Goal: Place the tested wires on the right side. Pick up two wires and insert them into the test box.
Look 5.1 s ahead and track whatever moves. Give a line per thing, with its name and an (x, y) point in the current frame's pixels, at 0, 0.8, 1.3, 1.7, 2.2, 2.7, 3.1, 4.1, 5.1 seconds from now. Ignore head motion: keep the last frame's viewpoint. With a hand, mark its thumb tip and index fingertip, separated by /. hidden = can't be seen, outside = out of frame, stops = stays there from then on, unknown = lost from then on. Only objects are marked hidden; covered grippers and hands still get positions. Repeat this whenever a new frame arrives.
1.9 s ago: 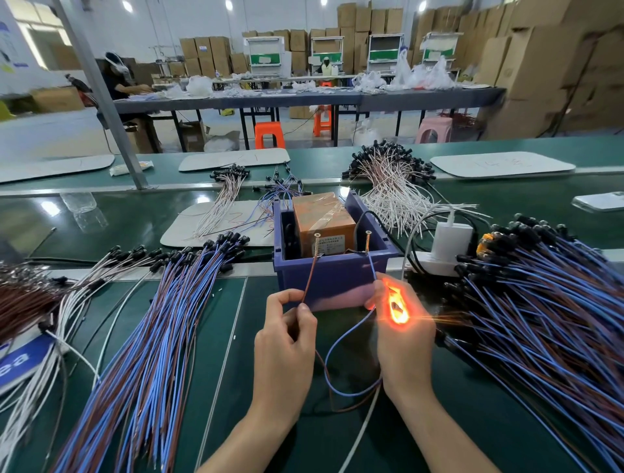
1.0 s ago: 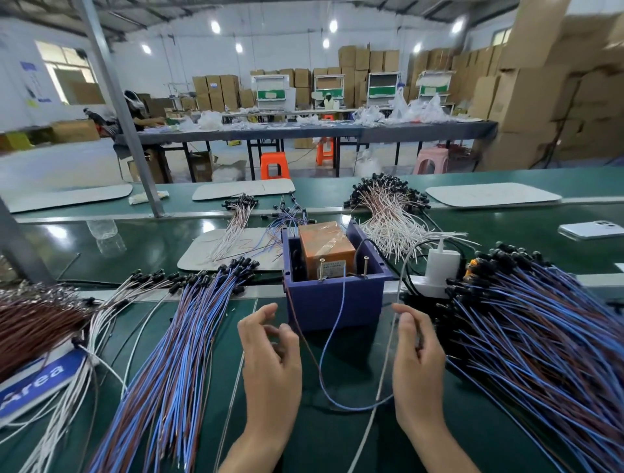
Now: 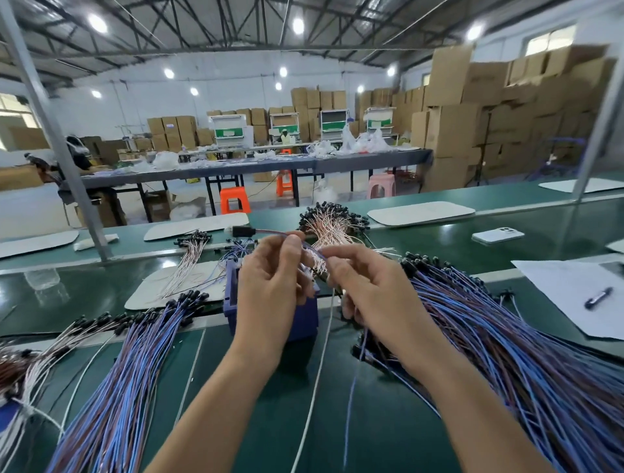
blue and brown wire pair with black indicator lamp: (327, 263) (475, 286) hidden hidden hidden hidden hidden hidden hidden
blue and brown wire pair with black indicator lamp: hidden hidden hidden hidden hidden hidden hidden (122, 302) (296, 345)
left hand: (293, 238)/(304, 242) (417, 252)/(415, 274) (372, 289)/(376, 316) (256, 340)/(269, 361) (192, 336)/(187, 328) (174, 333)/(161, 337) (151, 334)/(151, 327) (108, 301)/(113, 299) (285, 339)/(291, 342)
right hand: (331, 258)/(318, 253) (485, 285)/(488, 294) (445, 293)/(444, 282) (278, 338)/(271, 326) (280, 338)/(266, 338) (279, 337)/(265, 338) (279, 337)/(265, 338) (282, 333)/(265, 333) (338, 302)/(335, 307)

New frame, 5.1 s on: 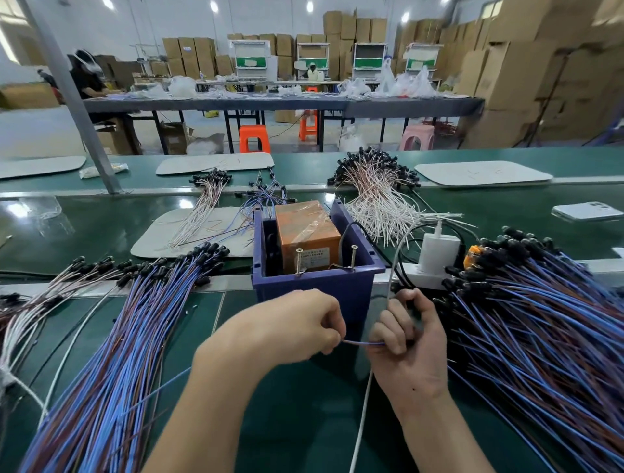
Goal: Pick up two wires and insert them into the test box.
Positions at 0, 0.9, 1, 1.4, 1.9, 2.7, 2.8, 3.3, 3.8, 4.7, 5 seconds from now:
blue and brown wire pair with black indicator lamp: (349, 342) (351, 379) (351, 416) (320, 437) (283, 406) (289, 384) (290, 378) (289, 369) stops
left hand: (335, 332)/(343, 338) (372, 287)/(391, 282) (385, 321)/(397, 319) (369, 345)/(368, 354) (332, 291)/(326, 305) (288, 258)/(282, 267) (268, 260)/(263, 269) (267, 260)/(275, 266) (275, 264)/(281, 270) stops
right hand: (410, 289)/(408, 297) (366, 286)/(353, 303) (365, 289)/(372, 320) (352, 293)/(331, 295) (339, 295)/(324, 291) (373, 285)/(354, 278) (381, 285)/(362, 277) (373, 286)/(371, 284) (366, 289)/(361, 286) stops

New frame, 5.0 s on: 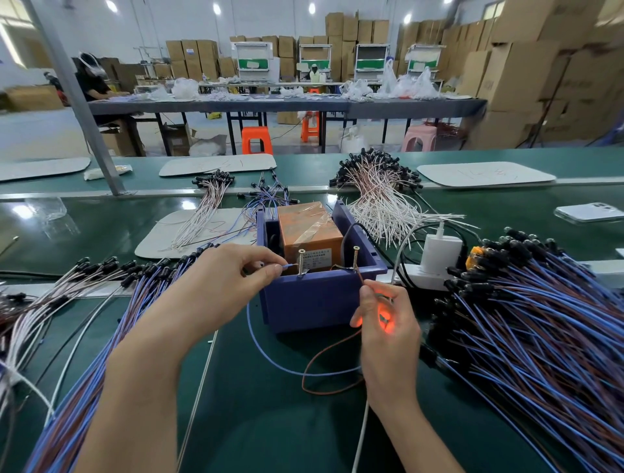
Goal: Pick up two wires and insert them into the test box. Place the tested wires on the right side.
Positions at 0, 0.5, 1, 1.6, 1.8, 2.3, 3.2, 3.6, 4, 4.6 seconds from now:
blue and brown wire pair with black indicator lamp: (294, 373) (290, 370) (320, 364) (543, 379) outside outside hidden hidden hidden hidden
left hand: (281, 264)/(289, 270) (218, 250)/(222, 260) (356, 261)/(361, 263) (544, 345)/(568, 337) (610, 338)/(610, 338) (561, 125)/(583, 139) (477, 299)/(445, 331) (226, 313)/(208, 333) (126, 304)/(114, 323) (103, 292)/(120, 316)
right hand: (367, 287)/(363, 288) (375, 287)/(372, 286) (418, 300)/(411, 283) (616, 195)/(621, 184) outside outside (504, 316)/(490, 298) (308, 343)/(293, 341) (316, 347)/(301, 345) (323, 345)/(306, 346)

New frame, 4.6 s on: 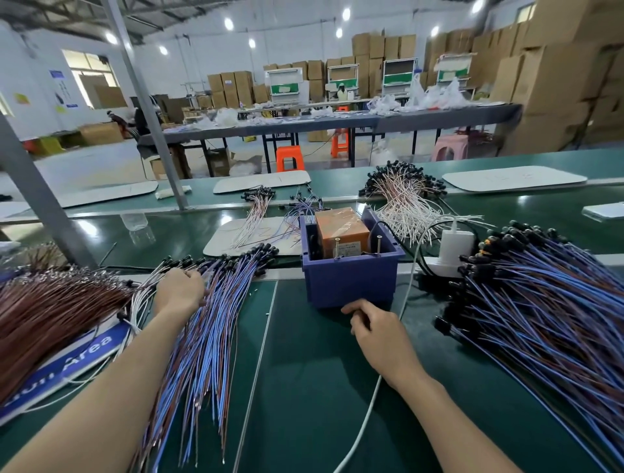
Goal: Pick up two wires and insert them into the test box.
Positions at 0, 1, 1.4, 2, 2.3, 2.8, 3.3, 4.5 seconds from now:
blue and brown wire pair with black indicator lamp: hidden (374, 350) (347, 317) (354, 374) (356, 380) (350, 381) (346, 361) (344, 367)
left hand: (191, 275)/(203, 293) (378, 346)/(372, 338) (301, 298)/(327, 278) (346, 296)/(350, 289) (359, 291)/(361, 290) (340, 284)/(345, 288) (316, 283)/(324, 268) (320, 282)/(324, 277)
right hand: (355, 315)/(341, 314) (458, 261)/(442, 262) (396, 277)/(373, 289) (360, 289)/(346, 298) (353, 307)/(342, 302) (354, 297)/(341, 293) (392, 280)/(379, 271) (385, 282)/(371, 275)

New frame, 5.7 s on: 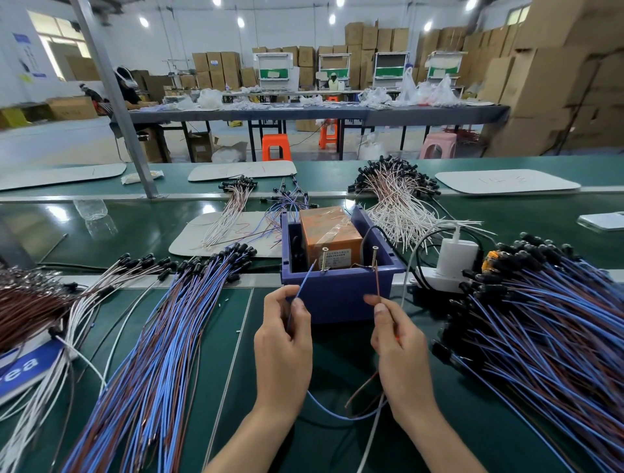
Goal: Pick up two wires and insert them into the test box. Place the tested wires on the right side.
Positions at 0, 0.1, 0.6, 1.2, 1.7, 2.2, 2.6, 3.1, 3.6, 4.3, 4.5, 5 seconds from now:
blue and brown wire pair with black indicator lamp: (328, 412) (327, 412) (326, 427) (321, 430) (381, 431) outside outside outside hidden hidden hidden hidden
left hand: (300, 300)/(304, 295) (296, 301)/(302, 294) (279, 312)/(281, 299) (260, 334)/(261, 308) (417, 370)/(418, 348) (612, 144)/outside (536, 164)/(550, 178) (515, 262)/(525, 301) (384, 311)/(385, 336) (184, 271)/(173, 268) (168, 287)/(154, 297) (159, 288)/(164, 306)
right hand: (381, 304)/(363, 298) (382, 305)/(365, 298) (394, 312)/(373, 309) (397, 336)/(388, 314) (439, 302)/(429, 289) outside outside outside (404, 342)/(389, 328) (331, 342)/(318, 349) (334, 341)/(322, 346) (336, 338)/(324, 345)

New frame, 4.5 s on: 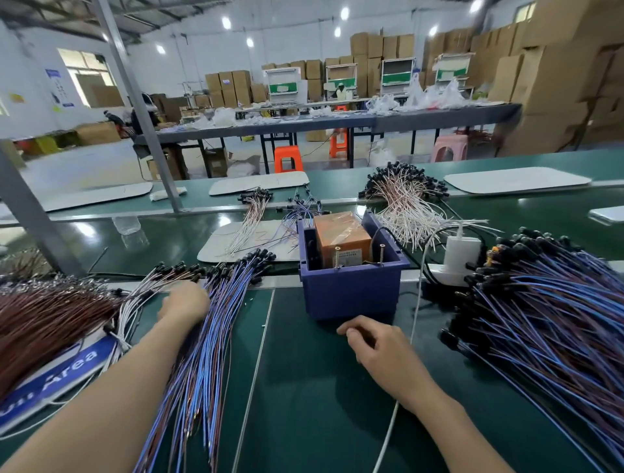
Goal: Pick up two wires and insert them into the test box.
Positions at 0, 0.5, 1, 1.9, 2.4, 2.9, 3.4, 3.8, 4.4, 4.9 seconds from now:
blue and brown wire pair with black indicator lamp: hidden hidden (279, 297) (307, 306) (303, 310) (301, 339) (280, 338) (274, 315) (265, 316) (267, 309)
left hand: (200, 289)/(188, 299) (192, 289)/(197, 306) (295, 282)/(296, 274) (288, 306)/(286, 297) (278, 301)/(282, 295) (365, 335)/(361, 334) (376, 336)/(369, 338) (353, 329)/(350, 331) (347, 326)/(346, 331) (343, 322)/(340, 324)
right hand: (348, 330)/(338, 335) (351, 327)/(340, 334) (394, 300)/(370, 300) (430, 289)/(418, 296) (436, 291)/(420, 287) (404, 323)/(398, 291) (373, 333)/(358, 295) (356, 329)/(336, 306) (350, 323)/(334, 313) (353, 317)/(330, 316)

